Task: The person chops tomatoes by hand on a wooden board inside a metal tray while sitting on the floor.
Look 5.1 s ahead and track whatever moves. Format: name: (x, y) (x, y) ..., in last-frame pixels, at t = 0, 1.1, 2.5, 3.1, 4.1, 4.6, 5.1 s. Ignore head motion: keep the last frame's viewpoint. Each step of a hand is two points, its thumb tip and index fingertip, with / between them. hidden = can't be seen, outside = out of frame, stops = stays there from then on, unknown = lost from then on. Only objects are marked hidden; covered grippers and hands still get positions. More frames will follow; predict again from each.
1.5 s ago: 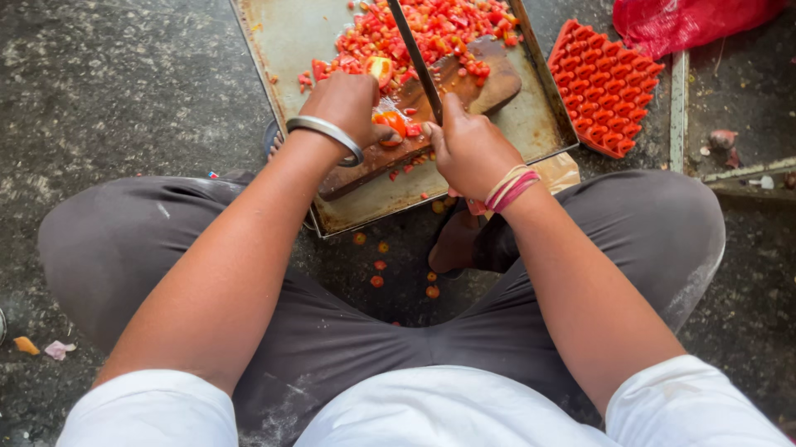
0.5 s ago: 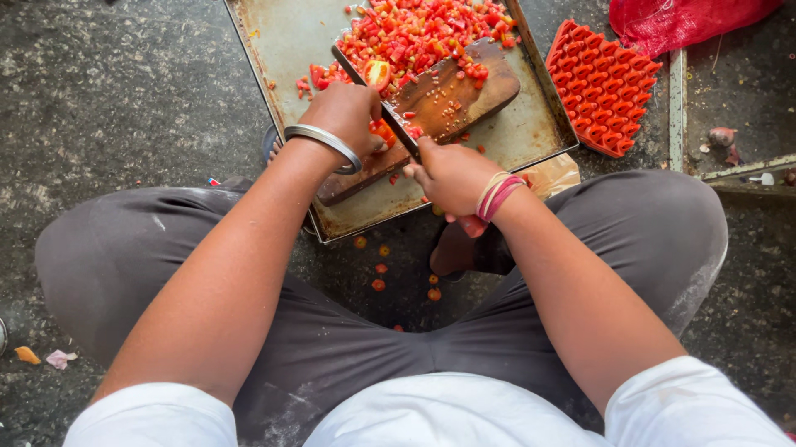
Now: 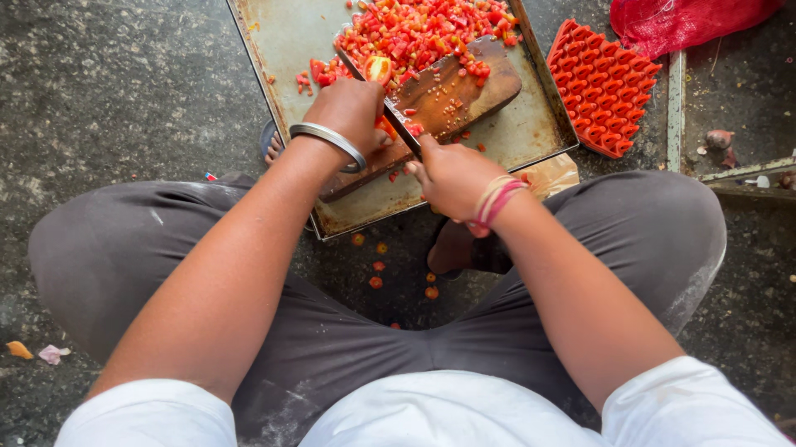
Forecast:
long knife with red handle: (404, 134) (416, 156) (398, 132) (412, 158) (391, 138) (398, 135) (392, 143)
left hand: (382, 137)/(372, 120) (374, 135)/(373, 126) (369, 140)/(370, 126) (368, 132)/(370, 124) (368, 120)/(370, 114) (364, 131)/(371, 121) (364, 124)/(369, 120)
right hand: (412, 162)/(433, 161) (424, 180)/(444, 191) (399, 154)/(415, 165) (418, 179)/(433, 188) (389, 167)/(409, 157) (396, 155)/(416, 161) (387, 164)/(406, 168)

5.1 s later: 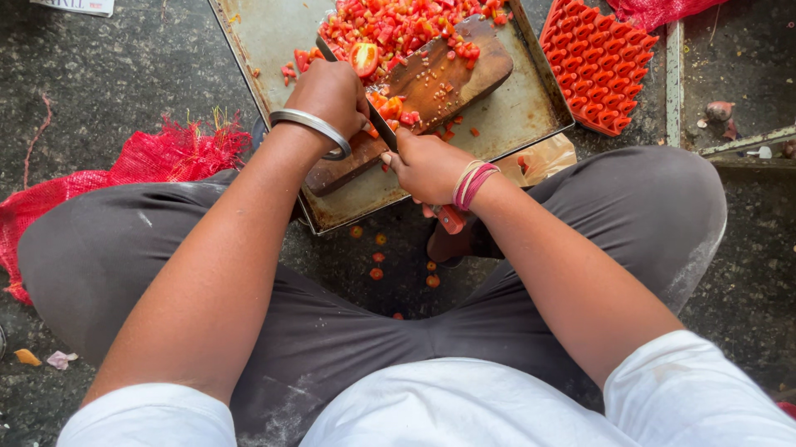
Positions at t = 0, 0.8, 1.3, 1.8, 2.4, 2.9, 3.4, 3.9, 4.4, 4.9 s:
long knife with red handle: (386, 134) (390, 128) (384, 135) (394, 131) (385, 132) (383, 124) (383, 118) (426, 80) (411, 99) (399, 143)
tomato half with pale core: (363, 58) (363, 58) (363, 58) (363, 58) (363, 58) (363, 58) (363, 58) (359, 64) (344, 54) (324, 41)
left hand: (357, 117)/(363, 112) (355, 119)/(360, 112) (358, 118)/(359, 110) (362, 127)/(365, 119) (353, 130)/(360, 120) (356, 129)/(357, 122) (359, 132)/(358, 122) (366, 87)/(361, 45) (349, 87)/(354, 79) (341, 55)/(335, 42)
right hand: (381, 156)/(401, 159) (391, 149)/(408, 154) (388, 160)/(410, 161) (392, 151)/(416, 156) (385, 152)/(405, 159) (385, 143)/(402, 144) (389, 139)/(409, 136) (432, 111)/(454, 111) (417, 126)/(439, 122) (407, 169)/(422, 166)

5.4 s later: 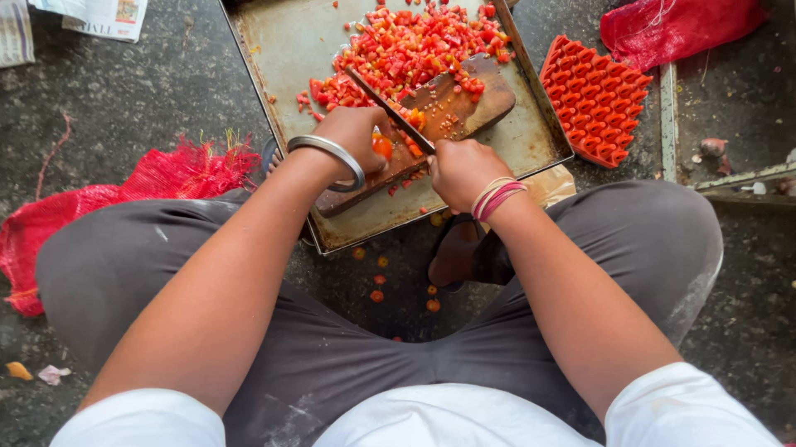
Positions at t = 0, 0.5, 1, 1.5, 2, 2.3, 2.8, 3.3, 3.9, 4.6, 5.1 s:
long knife with red handle: (419, 139) (400, 147) (404, 142) (398, 149) (400, 147) (393, 153) (384, 152) (398, 145) (384, 161) (393, 159) (392, 162)
left hand: (382, 160)/(383, 135) (379, 161)/(365, 143) (381, 160)/(366, 139) (374, 154)/(370, 142) (372, 145)/(371, 135) (367, 143)/(368, 138) (361, 133)/(359, 132) (361, 135)/(361, 137) (365, 133)/(360, 131) (361, 124)/(363, 121) (358, 133)/(355, 132)
right hand: (435, 159)/(447, 171) (408, 166)/(423, 175) (412, 159)/(422, 158) (401, 168)/(411, 178) (405, 169)/(418, 181) (401, 170)/(411, 178) (391, 172)/(401, 166) (405, 162)/(418, 167) (386, 179)/(399, 171) (398, 175)/(414, 187) (398, 179)/(414, 195)

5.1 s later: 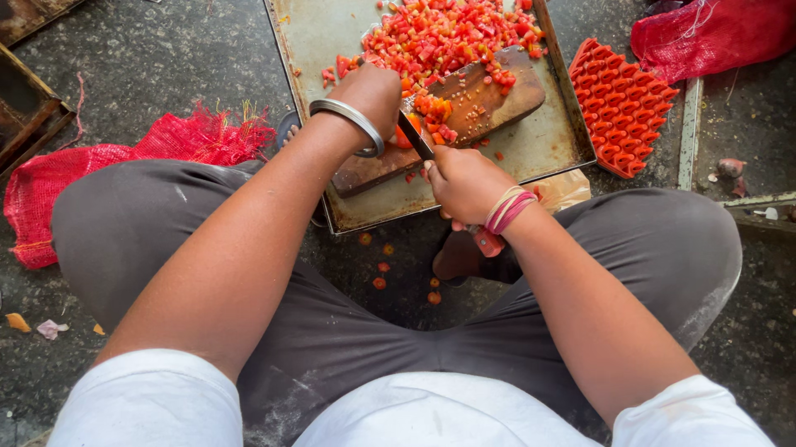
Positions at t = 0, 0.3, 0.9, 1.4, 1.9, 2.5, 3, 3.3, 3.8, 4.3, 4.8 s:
long knife with red handle: (420, 147) (421, 140) (420, 148) (406, 144) (403, 146) (460, 101) (439, 128) (435, 145) (439, 157) (425, 150) (449, 147)
left hand: (384, 115)/(380, 114) (380, 117)/(381, 117) (386, 119)/(388, 118) (383, 117)/(388, 118) (383, 123)/(386, 118) (408, 140)/(411, 103) (394, 139)/(408, 111) (402, 146)/(404, 115) (403, 145)/(404, 120) (399, 139)/(397, 117) (398, 145)/(396, 122)
right hand: (425, 164)/(438, 183) (427, 159)/(439, 175) (425, 165)/(436, 177) (412, 166)/(422, 173) (407, 171)/(420, 176) (468, 126)/(477, 135) (447, 144)/(458, 162) (437, 158)/(444, 177) (442, 174)/(448, 195) (424, 168)/(435, 190) (453, 164)/(460, 186)

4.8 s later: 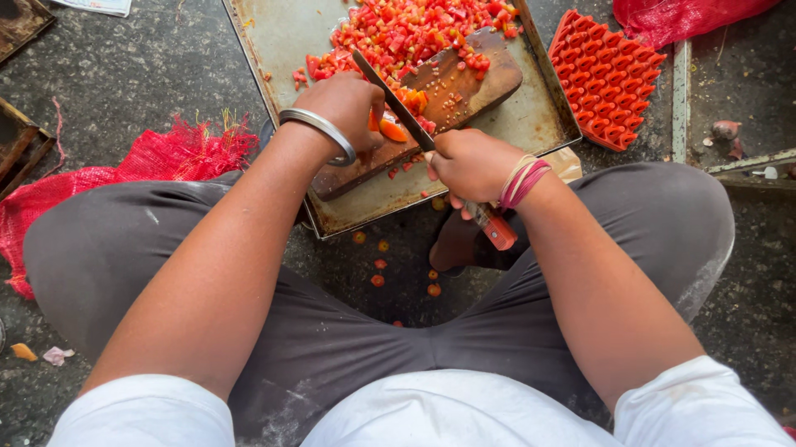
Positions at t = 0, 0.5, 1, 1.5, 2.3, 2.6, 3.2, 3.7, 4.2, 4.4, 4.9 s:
long knife with red handle: (424, 142) (426, 145) (425, 137) (416, 141) (411, 145) (417, 136) (409, 142) (405, 125) (402, 144) (410, 131) (399, 145)
left hand: (374, 144)/(370, 121) (382, 142)/(388, 125) (385, 137)/(387, 128) (384, 134)/(382, 131) (384, 133)/(380, 130) (380, 131)/(379, 130) (382, 131)/(380, 128) stops
right hand: (429, 159)/(439, 180) (431, 162)/(453, 184) (429, 156)/(451, 176) (420, 160)/(438, 180) (426, 172)/(434, 176) (437, 167)/(440, 166) (422, 172)/(429, 185) (411, 152)/(422, 168) (423, 179)/(425, 177) (428, 161)/(434, 159) (402, 169)/(415, 183)

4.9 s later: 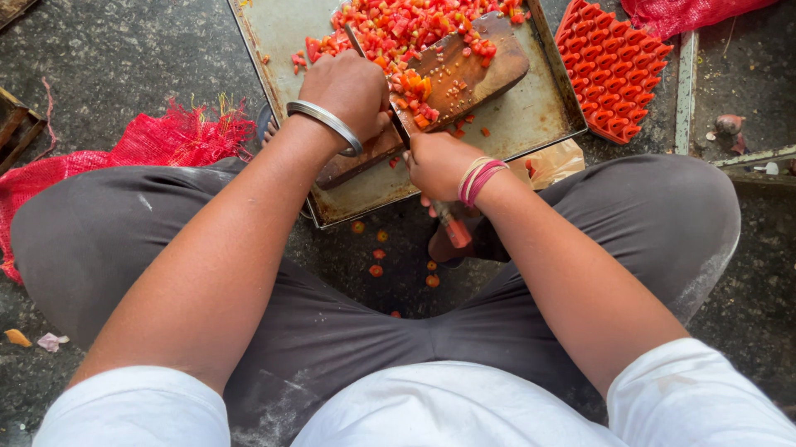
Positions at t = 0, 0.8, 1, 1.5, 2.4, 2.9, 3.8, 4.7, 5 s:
long knife with red handle: (402, 133) (399, 122) (399, 132) (409, 108) (400, 122) (427, 99) (410, 119) stops
tomato half with pale core: (391, 112) (388, 112) (388, 108) (387, 106) (392, 103) (401, 99) (394, 101) (394, 97) (388, 111)
left hand: (381, 117)/(379, 112) (378, 117)/(375, 110) (378, 116)/(373, 113) (385, 117)/(384, 104) (381, 113)/(383, 107) (396, 110)/(392, 95) (389, 110)/(392, 102) (385, 112)/(371, 107) (375, 110)/(381, 100)
right hand: (404, 158)/(418, 172) (408, 148)/(418, 158) (418, 167)/(419, 171) (422, 134)/(429, 141) (413, 155)/(420, 161) (430, 117)/(444, 140) (413, 142)/(426, 161) (416, 133)/(430, 152) (414, 134)/(426, 159)

